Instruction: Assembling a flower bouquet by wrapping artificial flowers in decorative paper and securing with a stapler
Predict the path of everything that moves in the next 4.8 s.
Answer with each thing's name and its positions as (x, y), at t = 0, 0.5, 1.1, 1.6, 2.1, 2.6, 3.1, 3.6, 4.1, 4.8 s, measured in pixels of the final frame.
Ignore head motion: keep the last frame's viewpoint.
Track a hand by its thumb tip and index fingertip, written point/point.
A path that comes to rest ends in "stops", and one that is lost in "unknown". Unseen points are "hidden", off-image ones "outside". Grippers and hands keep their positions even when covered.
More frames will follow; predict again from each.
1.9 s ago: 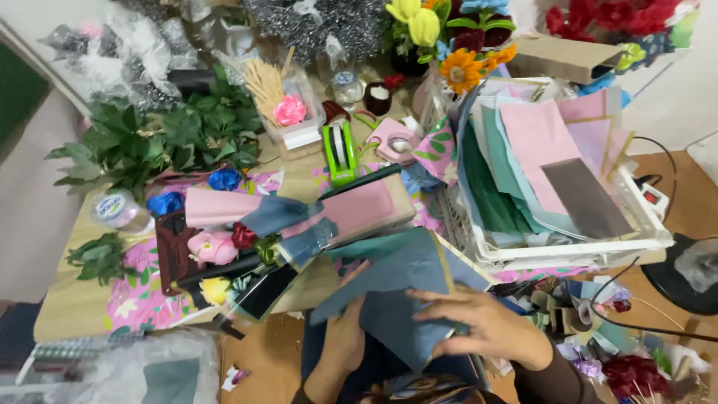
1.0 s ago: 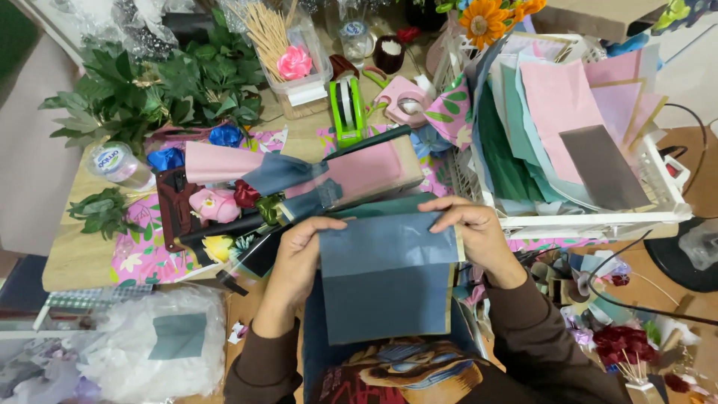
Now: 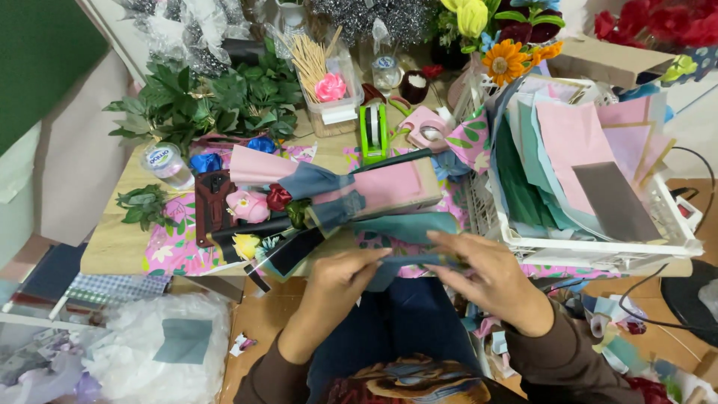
blue gold-edged wrapping sheet: (409, 264) (420, 251) (408, 272) (441, 271) (422, 272) (421, 266) (421, 285) (430, 289) (405, 222) (427, 209)
left hand: (377, 264)/(388, 250) (345, 238)/(372, 234) (379, 265)/(367, 254) (398, 289)/(378, 245) (377, 268)/(377, 266) (381, 272)/(379, 260) (381, 261)/(379, 258) (384, 275)/(384, 273) (361, 230)/(362, 232) (360, 222)/(358, 217)
right hand: (430, 272)/(432, 233) (396, 284)/(378, 283) (391, 245)/(385, 241) (416, 242)/(411, 237) (383, 251)/(381, 243) (387, 251)/(389, 244) (379, 274)/(380, 271) (383, 275)/(383, 257) (395, 224)/(383, 193) (363, 231)/(357, 209)

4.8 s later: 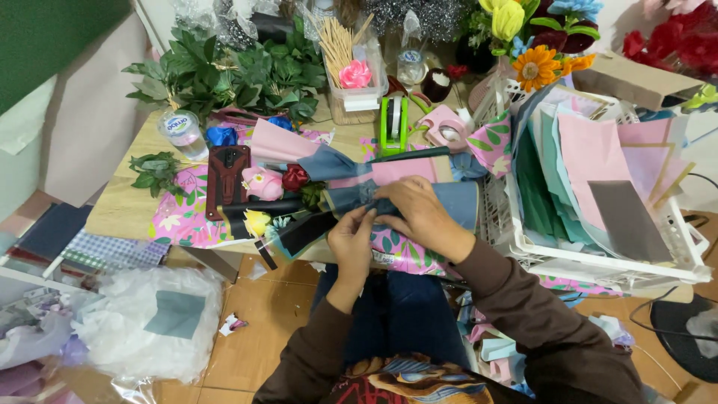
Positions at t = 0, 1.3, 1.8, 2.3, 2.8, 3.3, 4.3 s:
blue gold-edged wrapping sheet: (443, 205) (434, 271) (463, 219) (476, 204) (431, 181) (428, 186) (433, 194)
paper-wrapped flower bouquet: (350, 183) (350, 183) (355, 189) (363, 182) (368, 207) (377, 207) (380, 206)
left hand: (372, 211)/(371, 206) (391, 256)/(374, 235) (370, 234)/(370, 189) (352, 217)/(364, 178) (377, 218)/(378, 188) (389, 209)/(369, 177) (386, 203)/(388, 196)
right hand: (376, 220)/(373, 198) (395, 261)/(385, 237) (432, 201)/(428, 192) (444, 179)/(440, 173) (400, 174)/(397, 164) (399, 184)/(387, 182) (396, 192)/(387, 181)

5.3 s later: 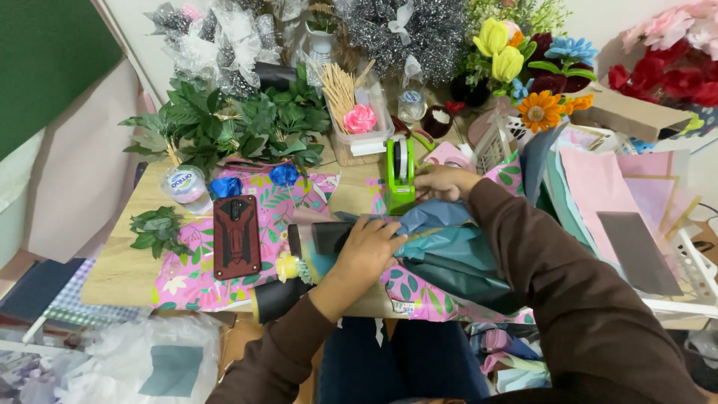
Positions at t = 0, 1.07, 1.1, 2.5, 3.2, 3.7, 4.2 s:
blue gold-edged wrapping sheet: (433, 217) (429, 218) (428, 217) (430, 215) (425, 219) (420, 227) (464, 210)
green tape dispenser: (399, 171) (383, 187) (381, 188) (366, 182) stops
left hand: (396, 261)/(405, 238) (389, 253)/(403, 245) (389, 255)/(403, 245) (386, 262)/(396, 239) (392, 264)/(392, 244) (388, 264)/(390, 243) (389, 262)/(390, 230)
right hand: (400, 188)/(405, 192) (384, 201)/(395, 201) (381, 203)/(392, 203) (436, 237)/(416, 230) (417, 195)/(409, 187) (395, 213)/(394, 208) (412, 241)/(397, 235)

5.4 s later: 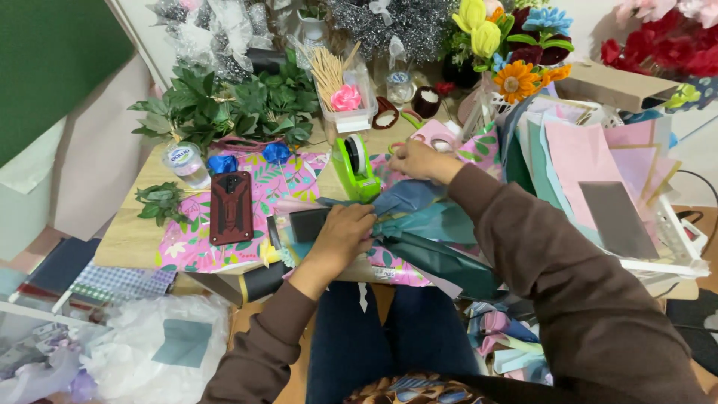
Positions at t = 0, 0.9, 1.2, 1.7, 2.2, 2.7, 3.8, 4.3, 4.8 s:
blue gold-edged wrapping sheet: (409, 196) (394, 198) (394, 202) (418, 183) (419, 182) (421, 182) (419, 203) (440, 186) (440, 183)
left hand: (373, 244)/(373, 225) (372, 239)/(373, 222) (371, 238)/(373, 220) (371, 236)/(372, 217) (372, 234)/(372, 212) (371, 235)/(368, 205) (382, 243)/(378, 213) stops
right hand: (386, 167)/(395, 172) (362, 165)/(375, 170) (366, 174)/(377, 178) (375, 209)/(384, 215) (380, 233)/(380, 239) (377, 239)/(376, 242) (377, 193)/(385, 196) (370, 194)/(376, 191) (362, 189)/(369, 196)

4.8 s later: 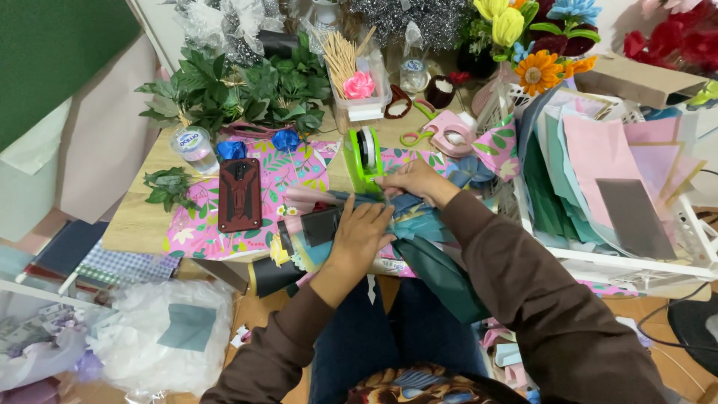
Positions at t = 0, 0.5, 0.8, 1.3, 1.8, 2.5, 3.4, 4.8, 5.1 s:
blue gold-edged wrapping sheet: (458, 176) (461, 177) (459, 176) (459, 174) (462, 178) (456, 191) (453, 197) (451, 178) (446, 211)
left hand: (396, 236)/(391, 207) (399, 238)/(392, 209) (399, 237)/(392, 208) (397, 236)/(392, 208) (395, 239)/(394, 213) (393, 245)/(395, 221) (386, 225)/(389, 226) (374, 238)/(385, 191) (386, 226)/(406, 205)
right hand: (376, 180)/(383, 188) (375, 184)/(382, 189) (374, 183)/(383, 188) (376, 185)/(383, 188) (384, 182)/(381, 180) (379, 188)/(379, 189) (380, 209)/(384, 200) (401, 240)/(387, 224) (422, 210)/(416, 197)

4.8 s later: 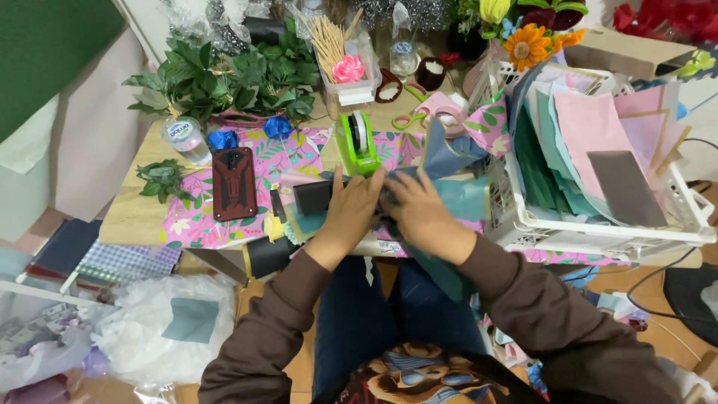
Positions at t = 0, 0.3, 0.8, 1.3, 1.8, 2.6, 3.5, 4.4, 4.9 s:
blue gold-edged wrapping sheet: (447, 155) (442, 185) (458, 351) (452, 276) (518, 319) (456, 292) (392, 298) (382, 327) (334, 343)
paper-wrapped flower bouquet: (379, 204) (391, 203) (459, 264) (478, 235) (523, 258) (466, 232) (316, 233) (326, 253) (321, 249)
left hand: (372, 220)/(380, 172) (382, 203)/(401, 181) (437, 349)/(483, 340) (430, 291)/(436, 266) (434, 367)/(431, 330) (375, 316)/(354, 291) (358, 253)/(327, 232) (340, 272)/(325, 257) (329, 271)/(309, 241)
right hand: (398, 220)/(384, 205) (418, 185)/(411, 173) (474, 264)/(461, 232) (466, 250)/(461, 227) (499, 283)/(489, 243) (468, 258)/(466, 222) (437, 315)/(448, 307) (421, 326)/(433, 341) (430, 320)/(426, 317)

